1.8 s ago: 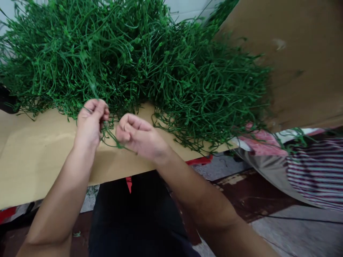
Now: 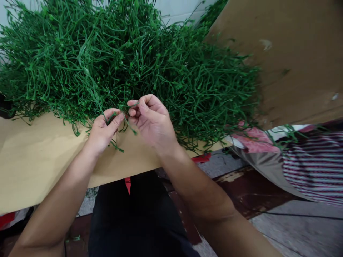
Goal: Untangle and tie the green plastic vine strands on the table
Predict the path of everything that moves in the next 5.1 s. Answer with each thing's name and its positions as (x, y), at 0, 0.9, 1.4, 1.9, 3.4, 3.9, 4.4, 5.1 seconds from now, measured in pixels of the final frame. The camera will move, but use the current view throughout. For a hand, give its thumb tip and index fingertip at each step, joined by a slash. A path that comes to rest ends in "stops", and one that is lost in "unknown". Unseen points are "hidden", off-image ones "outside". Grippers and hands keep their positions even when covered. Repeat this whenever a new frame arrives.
green plastic vine strand: (107, 121) (111, 123) (94, 129) (107, 121) (107, 117) (109, 117) (108, 117) (103, 114)
small green plastic sprig: (132, 114) (132, 123) (156, 103) hidden hidden hidden hidden hidden
left hand: (129, 114)/(124, 121) (127, 122)/(122, 125) (101, 115)/(96, 126) (129, 116)/(125, 117) (116, 107)/(120, 112) (119, 107)/(123, 113) (111, 102)/(116, 116) (105, 98)/(108, 114)
right hand: (138, 97)/(143, 106) (128, 105)/(138, 110) (155, 87)/(168, 99) unknown

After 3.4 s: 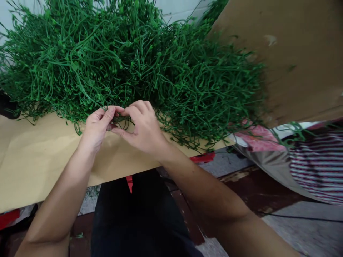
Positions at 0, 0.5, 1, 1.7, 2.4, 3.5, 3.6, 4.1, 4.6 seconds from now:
green plastic vine strand: (108, 116) (110, 116) (109, 116) (104, 114) (103, 118) (106, 122) (108, 127) (113, 142) (98, 147)
left hand: (117, 106)/(121, 111) (119, 106)/(124, 112) (112, 101)/(117, 116) (106, 98)/(109, 114) (104, 98)/(107, 118) (84, 91)/(98, 102) (84, 93)/(97, 101) (91, 97)/(106, 101) (96, 104)/(108, 109)
right hand: (112, 127)/(121, 120) (113, 125)/(116, 127) (120, 121)/(118, 126) (127, 107)/(129, 118) (109, 136)/(120, 144) (131, 144)/(136, 155) (132, 155)/(141, 163) (131, 167)/(144, 173) (129, 182)/(140, 187)

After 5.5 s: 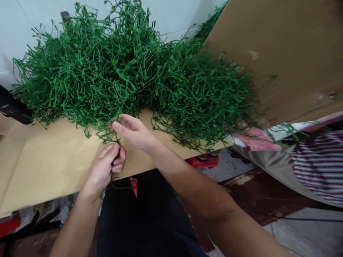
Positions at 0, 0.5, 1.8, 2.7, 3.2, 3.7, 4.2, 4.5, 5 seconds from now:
green plastic vine strand: (114, 153) (128, 148) (110, 147) (115, 149) (116, 151) stops
left hand: (121, 143)/(122, 158) (105, 141)/(109, 141) (125, 125)/(123, 131) (129, 127)/(126, 136) (131, 130)/(127, 139) (132, 133)/(126, 142) (130, 130)/(128, 137) (133, 132)/(132, 137) (130, 132)/(128, 139)
right hand: (109, 124)/(117, 130) (123, 128)/(127, 136) (132, 129)/(133, 133) (134, 126)/(135, 130) (136, 128)/(141, 132) (133, 127)/(140, 130) (136, 123)/(138, 129) (132, 130)/(138, 135) (132, 124)/(137, 127)

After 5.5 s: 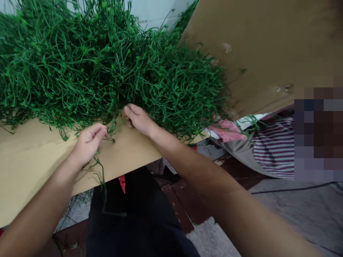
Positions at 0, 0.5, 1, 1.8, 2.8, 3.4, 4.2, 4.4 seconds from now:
green plastic vine strand: (98, 156) (96, 153) (96, 152) (91, 151) (81, 151) (96, 145) (91, 150) (93, 149)
small green plastic sprig: (128, 110) (131, 123) (113, 119) (129, 124) (129, 128) hidden hidden hidden
left hand: (107, 131)/(107, 139) (102, 123)/(102, 130) (103, 125)/(102, 132) (93, 123)/(95, 133) (82, 123)/(82, 142) (105, 122)/(104, 132) (98, 118)/(101, 122) (101, 118)/(104, 124)
right hand: (121, 104)/(127, 113) (129, 98)/(131, 111) (102, 129)/(107, 127) (112, 102)/(121, 114) (115, 99)/(121, 119) (186, 54)/(209, 39) (100, 124)/(106, 134) (101, 126)/(108, 130)

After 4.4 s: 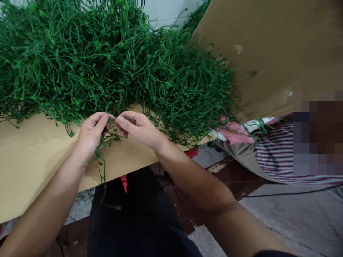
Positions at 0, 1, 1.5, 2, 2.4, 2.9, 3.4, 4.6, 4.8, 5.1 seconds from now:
green plastic vine strand: (102, 145) (102, 145) (102, 148) (108, 155) (104, 147) (115, 146) (117, 146) (112, 143) (109, 144) (113, 145)
small green plastic sprig: hidden hidden hidden (133, 113) (203, 56) hidden hidden hidden hidden hidden
left hand: (112, 114)/(113, 120) (112, 115)/(112, 120) (106, 119)/(107, 124) (114, 115)/(114, 120) (117, 116)/(117, 121) (115, 115)/(118, 119) (117, 115)/(120, 118) (118, 123)/(117, 128) (121, 123)/(116, 132) (122, 125)/(114, 130)
right hand: (113, 121)/(118, 127) (108, 128)/(116, 128) (107, 145)/(115, 154) (136, 116)/(135, 128) (191, 74)/(185, 77) (191, 77)/(199, 73) (195, 70)/(192, 72) (115, 125)/(123, 127) (116, 122)/(121, 128) (123, 117)/(132, 125)

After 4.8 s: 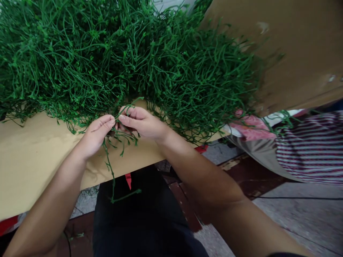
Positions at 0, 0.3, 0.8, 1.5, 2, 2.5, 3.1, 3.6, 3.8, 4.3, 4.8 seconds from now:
green plastic vine strand: (109, 143) (112, 144) (113, 140) (112, 144) (114, 140) (86, 146) (104, 135) (99, 133) (98, 133) (102, 134) (103, 135)
small green plastic sprig: hidden hidden hidden hidden hidden (144, 127) (124, 122) (132, 122) (138, 112) (117, 130) (118, 128)
left hand: (120, 120)/(116, 130) (121, 123)/(114, 128) (121, 119)/(118, 128) (120, 122)/(116, 132) (120, 117)/(116, 126) (77, 111)/(81, 140) (114, 111)/(111, 120) (100, 109)/(105, 115) (103, 109)/(102, 118) (108, 108)/(103, 119) (108, 109)/(104, 119)
right hand: (115, 119)/(121, 126) (121, 114)/(133, 122) (117, 114)/(124, 115) (117, 125)/(125, 122) (123, 108)/(133, 126) (148, 89)/(144, 120) (107, 127)/(120, 129) (125, 121)/(131, 129) (137, 109)/(140, 119) (107, 133)/(109, 127) (110, 129)/(111, 128)

